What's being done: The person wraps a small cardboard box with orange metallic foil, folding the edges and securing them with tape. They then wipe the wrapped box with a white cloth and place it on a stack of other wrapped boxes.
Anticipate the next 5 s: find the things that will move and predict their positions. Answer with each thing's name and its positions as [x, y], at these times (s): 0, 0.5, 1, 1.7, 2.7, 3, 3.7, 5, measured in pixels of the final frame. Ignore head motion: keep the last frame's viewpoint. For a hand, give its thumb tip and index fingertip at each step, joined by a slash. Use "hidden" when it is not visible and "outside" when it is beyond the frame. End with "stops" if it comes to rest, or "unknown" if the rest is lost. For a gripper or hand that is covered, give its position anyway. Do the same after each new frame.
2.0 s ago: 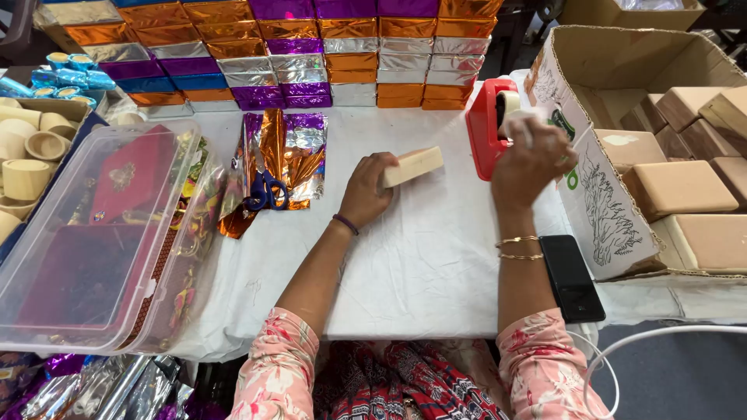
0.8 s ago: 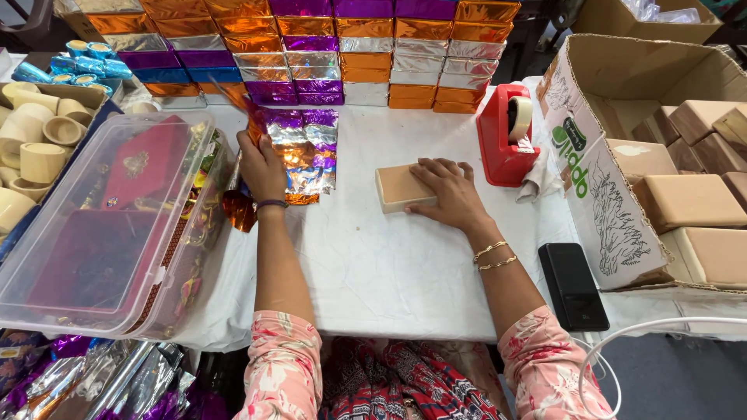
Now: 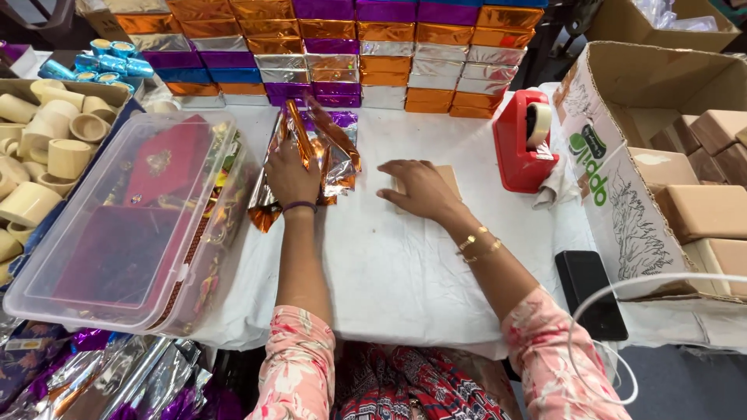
orange metallic foil sheet: [313, 138] [277, 132] [286, 129] [269, 144] [332, 138] [339, 164] [357, 201] [433, 240]
left hand: [313, 155]/[293, 144] [290, 156]/[271, 159] [278, 158]/[262, 156] [310, 143]/[303, 128] [294, 135]/[269, 123] [288, 128]/[250, 112] [375, 189]/[366, 175] [394, 201]/[394, 176]
right hand: [379, 192]/[381, 168] [299, 157]/[305, 155] [316, 141]/[318, 141] [302, 101]/[295, 84] [409, 149]/[414, 116] [413, 185]/[411, 151] [427, 223]/[431, 155] [444, 216]/[448, 161]

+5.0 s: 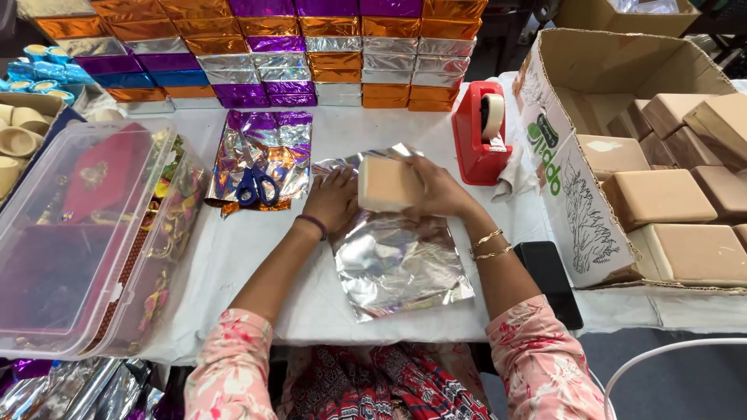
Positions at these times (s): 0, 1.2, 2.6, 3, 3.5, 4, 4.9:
orange metallic foil sheet: [394, 239] [393, 194] [394, 182] [381, 184] [386, 183] [394, 181] [391, 186]
left hand: [357, 202]/[356, 176] [391, 209]/[394, 208] [391, 226]/[389, 169] [340, 156]/[326, 151] [403, 207]/[386, 163] [395, 225]/[389, 173] [395, 223]/[381, 160]
right hand: [403, 214]/[405, 158] [433, 156]/[414, 154] [425, 155]/[430, 143] [405, 179]/[406, 174] [406, 181]/[407, 173] [429, 167]/[436, 147] [406, 184]/[412, 175]

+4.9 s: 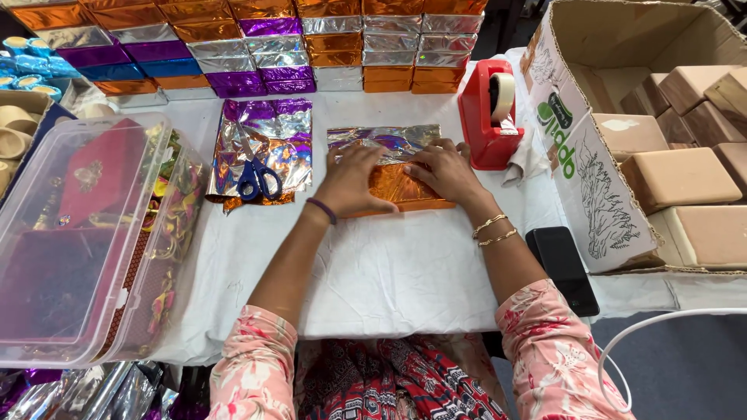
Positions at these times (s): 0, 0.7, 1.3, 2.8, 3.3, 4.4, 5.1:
orange metallic foil sheet: [391, 173] [395, 168] [394, 170] [399, 187] [401, 189] [402, 201] [404, 197]
left hand: [397, 211]/[380, 146] [393, 218]/[385, 165] [393, 218]/[385, 164] [388, 238]/[389, 179] [390, 243]/[392, 180] [392, 252]/[393, 198] [392, 250]/[394, 199]
right hand: [406, 170]/[412, 161] [518, 120]/[522, 124] [523, 117]/[522, 119] [502, 155]/[509, 141] [436, 138]/[426, 129] [406, 196]/[407, 174] [428, 182]/[429, 154]

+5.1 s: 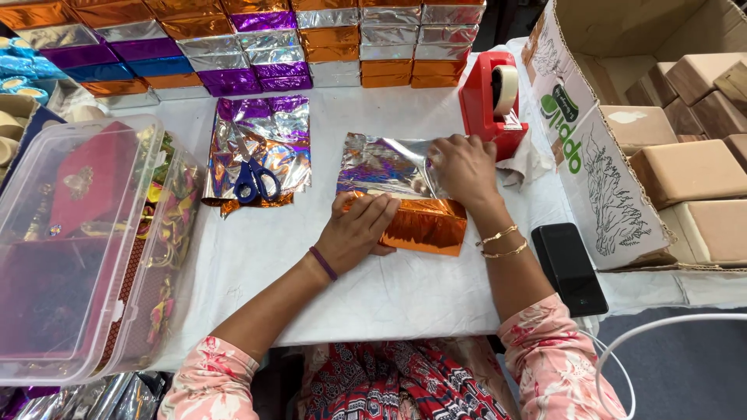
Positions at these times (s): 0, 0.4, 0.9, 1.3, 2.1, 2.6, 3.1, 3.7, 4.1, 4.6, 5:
orange metallic foil sheet: [404, 196] [402, 195] [404, 188] [393, 196] [397, 210] [387, 184] [383, 169] stops
left hand: [392, 251]/[394, 199] [393, 248]/[393, 197] [395, 238]/[394, 175] [381, 165]/[372, 108] [377, 237]/[382, 207] [367, 211]/[372, 185] [374, 195]/[363, 169] [378, 189]/[380, 180] stops
right hand: [428, 181]/[429, 152] [445, 200]/[418, 196] [438, 156]/[437, 131] [443, 162]/[440, 149] [455, 212]/[438, 179] [463, 168]/[462, 153] [406, 189]/[401, 178] [402, 188]/[398, 176] [479, 135]/[476, 136] [515, 119]/[521, 121] [524, 113]/[521, 119]

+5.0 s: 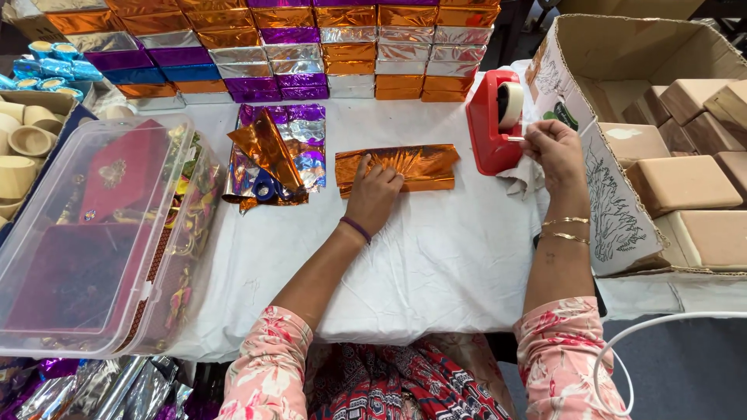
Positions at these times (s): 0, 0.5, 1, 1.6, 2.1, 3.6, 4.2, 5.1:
left hand: [389, 187]/[398, 180] [389, 186]/[399, 180] [391, 184]/[400, 178] [390, 184]/[399, 179] [396, 187]/[404, 168] [394, 187]/[401, 158] [389, 184]/[400, 151] [389, 182]/[396, 181]
right hand: [532, 124]/[529, 130] [519, 146]/[549, 133] [521, 146]/[551, 136] [515, 150]/[545, 142] [443, 176]/[457, 163] [413, 176]/[426, 161] [406, 168]/[419, 157] [419, 191]/[434, 178]

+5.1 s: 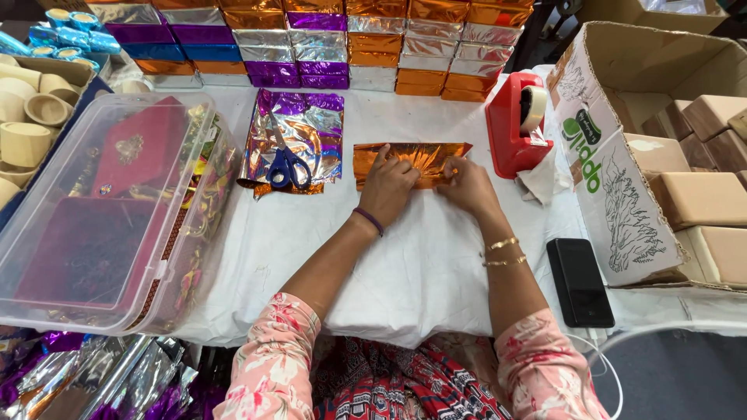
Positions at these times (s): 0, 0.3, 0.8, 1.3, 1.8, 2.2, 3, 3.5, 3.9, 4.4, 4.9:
left hand: [406, 178]/[414, 177] [408, 178]/[416, 175] [408, 187]/[407, 174] [413, 193]/[410, 152] [409, 194]/[404, 137] [417, 173]/[392, 140] [423, 183]/[394, 147] [408, 163]/[393, 130] [414, 177]/[404, 136] [415, 163]/[409, 147] [401, 155]/[389, 152]
right hand: [435, 189]/[451, 177] [426, 169]/[445, 179] [446, 157]/[461, 167] [454, 160]/[468, 173] [433, 204]/[455, 212] [430, 196]/[444, 175] [431, 168]/[444, 148] [421, 180]/[435, 141] [427, 179]/[440, 141] [441, 153]/[436, 152] [433, 157]/[453, 153]

